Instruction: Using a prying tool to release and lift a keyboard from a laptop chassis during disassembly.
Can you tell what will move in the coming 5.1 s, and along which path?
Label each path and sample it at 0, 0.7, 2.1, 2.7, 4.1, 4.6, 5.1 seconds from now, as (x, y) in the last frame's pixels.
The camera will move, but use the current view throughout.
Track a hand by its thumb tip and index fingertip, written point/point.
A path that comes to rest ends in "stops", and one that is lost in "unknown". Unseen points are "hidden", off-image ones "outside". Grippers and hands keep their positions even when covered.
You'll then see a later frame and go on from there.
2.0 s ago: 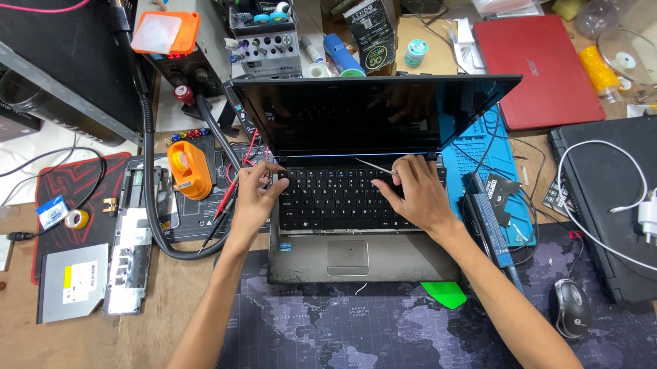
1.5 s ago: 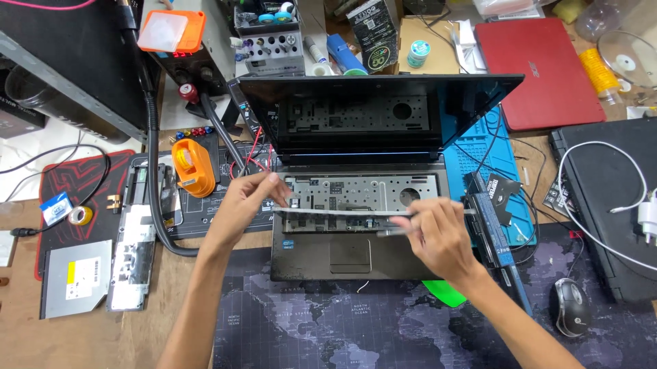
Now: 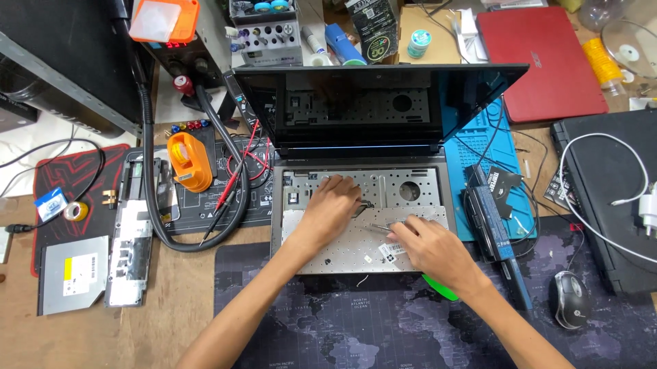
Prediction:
thin metal prying tool: (388, 229) (372, 238) (372, 241) (369, 240) (371, 239) (380, 250) (382, 237)
left hand: (355, 202)/(358, 198) (348, 210)/(357, 207) (353, 207)/(352, 213) (345, 203)/(353, 204) (341, 209)/(347, 212) (369, 227)/(356, 214) (366, 246)/(370, 214)
right hand: (393, 235)/(401, 237) (380, 246)/(380, 234) (378, 250)/(375, 223) (376, 250)/(372, 223) (379, 253)/(383, 239) (368, 297)/(395, 246) (372, 281)/(397, 239)

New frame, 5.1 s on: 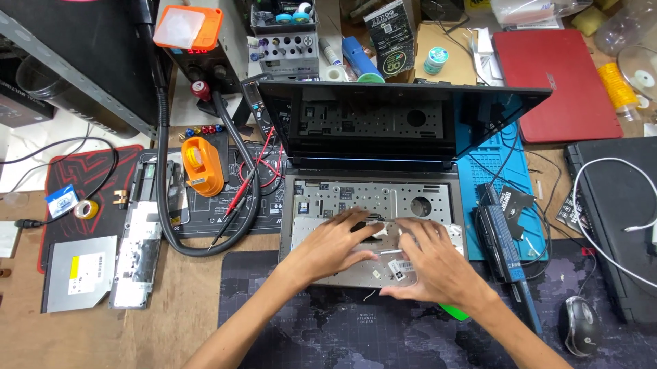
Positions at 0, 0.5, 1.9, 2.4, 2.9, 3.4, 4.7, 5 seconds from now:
black laptop keyboard with silver backing: (376, 254) (377, 247) (116, 242) (111, 235) (134, 229) (133, 226) (144, 231) (144, 231)
thin metal prying tool: (392, 251) (395, 243) (208, 258) (210, 267) (213, 265) (212, 267) (289, 217) (330, 206)
left hand: (376, 260)/(381, 228) (375, 292)/(385, 225) (159, 256)/(98, 238) (148, 242)/(92, 233) (167, 235)/(125, 220) (165, 242)/(122, 215) (241, 208)/(233, 191) (279, 206)/(276, 190)
right hand: (381, 296)/(407, 254) (386, 281)/(409, 247) (210, 256)/(220, 245) (214, 258)/(218, 251) (220, 257)/(224, 252) (214, 264)/(222, 256) (296, 223)/(285, 216) (337, 214)/(333, 209)

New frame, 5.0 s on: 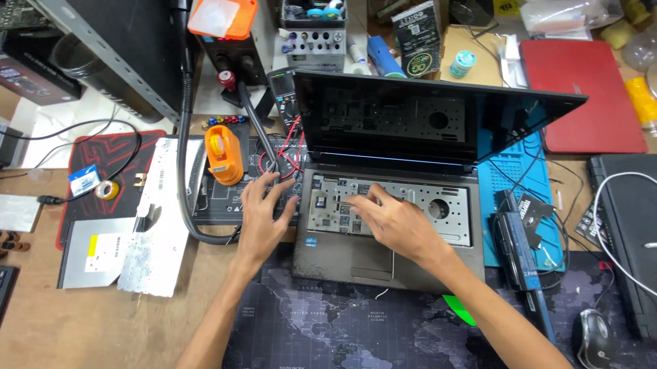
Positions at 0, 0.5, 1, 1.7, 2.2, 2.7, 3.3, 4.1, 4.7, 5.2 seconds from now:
dark grey Acer laptop: (391, 178) (391, 178) (391, 178) (391, 178) (396, 178) (391, 181) (395, 198) (393, 194) (395, 197) (398, 199)
thin metal prying tool: (349, 202) (383, 209) (385, 209) (386, 207) (385, 206) (379, 206) (348, 266) (337, 32) hidden hidden
left hand: (297, 199)/(294, 183) (320, 191)/(320, 171) (317, 188)/(323, 169) (315, 187)/(322, 170) (310, 149)/(294, 93) (303, 178)/(312, 143) (286, 183)/(309, 171) (303, 131)/(324, 143) stops
right hand: (356, 210)/(351, 205) (394, 218)/(385, 210) (395, 217)/(385, 209) (396, 216)/(388, 208) (395, 216)/(388, 208) (396, 216)/(384, 208) (349, 280)/(340, 270) (338, 44)/(349, 37) (319, 34)/(322, 34) (323, 51)/(327, 38)

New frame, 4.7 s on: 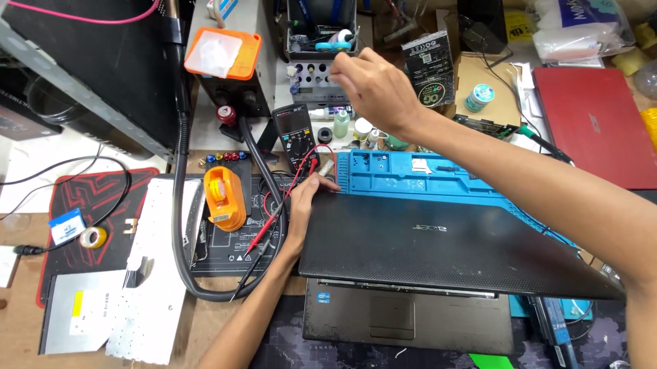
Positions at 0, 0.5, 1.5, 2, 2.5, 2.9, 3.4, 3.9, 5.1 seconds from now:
dark grey Acer laptop: (416, 246) (420, 249) (429, 260) (424, 243) (426, 232) (426, 232) (427, 226) (433, 257) (427, 276)
left hand: (317, 178)/(338, 191) (319, 180)/(339, 192) (406, 320)/(401, 273) (414, 329)/(418, 285) (423, 350)/(419, 286) (395, 341)/(417, 323) (410, 350)/(427, 341) outside (472, 326)/(463, 320)
right hand: (335, 76)/(338, 76) (337, 92)/(342, 78) (498, 289)/(474, 272) (502, 231)/(480, 215) (496, 158)/(486, 139) (598, 175)/outside (579, 172)/(565, 144) (557, 167)/(534, 148) (488, 239)/(494, 211)

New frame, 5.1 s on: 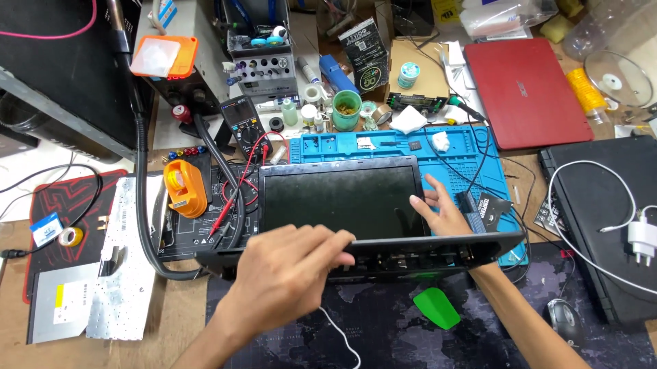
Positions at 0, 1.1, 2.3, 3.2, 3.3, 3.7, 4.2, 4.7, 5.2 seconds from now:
dark grey Acer laptop: (357, 234) (337, 216) (329, 212) (349, 227) (350, 225) (356, 222) (352, 220) (346, 220) (352, 221)
long black plastic spudger: hidden hidden hidden (386, 127) (424, 120) (569, 159) (480, 216) (474, 219) (606, 169)
left hand: (350, 248)/(345, 245) (337, 211)/(335, 201) (340, 205)/(331, 201) (360, 215)/(353, 195) (374, 214)/(360, 194) (416, 214)/(395, 200) (445, 208)/(429, 194) stops
right hand: (414, 198)/(426, 175) (309, 120)/(301, 119) (269, 76)/(250, 76) (418, 121)/(413, 101) (460, 105)/(469, 89) (621, 128)/(633, 119) (505, 194)/(517, 160) (499, 175)/(510, 159) (519, 180)/(542, 174)

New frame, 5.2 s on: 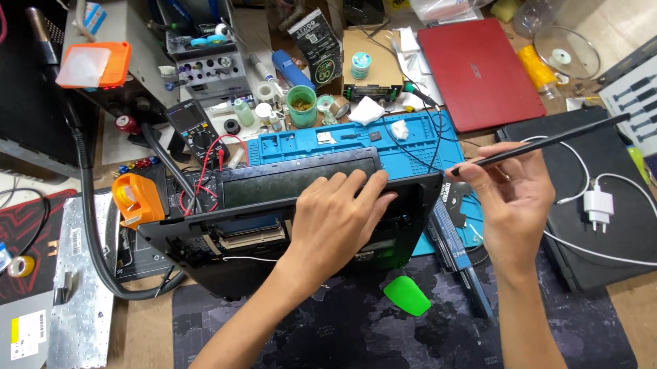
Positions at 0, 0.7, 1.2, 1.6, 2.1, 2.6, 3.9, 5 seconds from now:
long black plastic spudger: (539, 145) (524, 148) (505, 132) (501, 126) (520, 145) (515, 130) (382, 107) (296, 133)
left hand: (393, 194)/(379, 180) (393, 195)/(382, 179) (393, 195)/(381, 183) (393, 194)/(378, 185) (393, 194)/(378, 186) (392, 195)/(378, 184) (311, 221)/(290, 190) (308, 215)/(285, 195)
right hand: (461, 162)/(482, 155) (455, 165)/(461, 161) (450, 164)/(452, 158) (446, 165)/(449, 158) (443, 170)/(450, 163) (442, 170)/(448, 160) (358, 179)/(356, 168) (281, 190)/(284, 187)

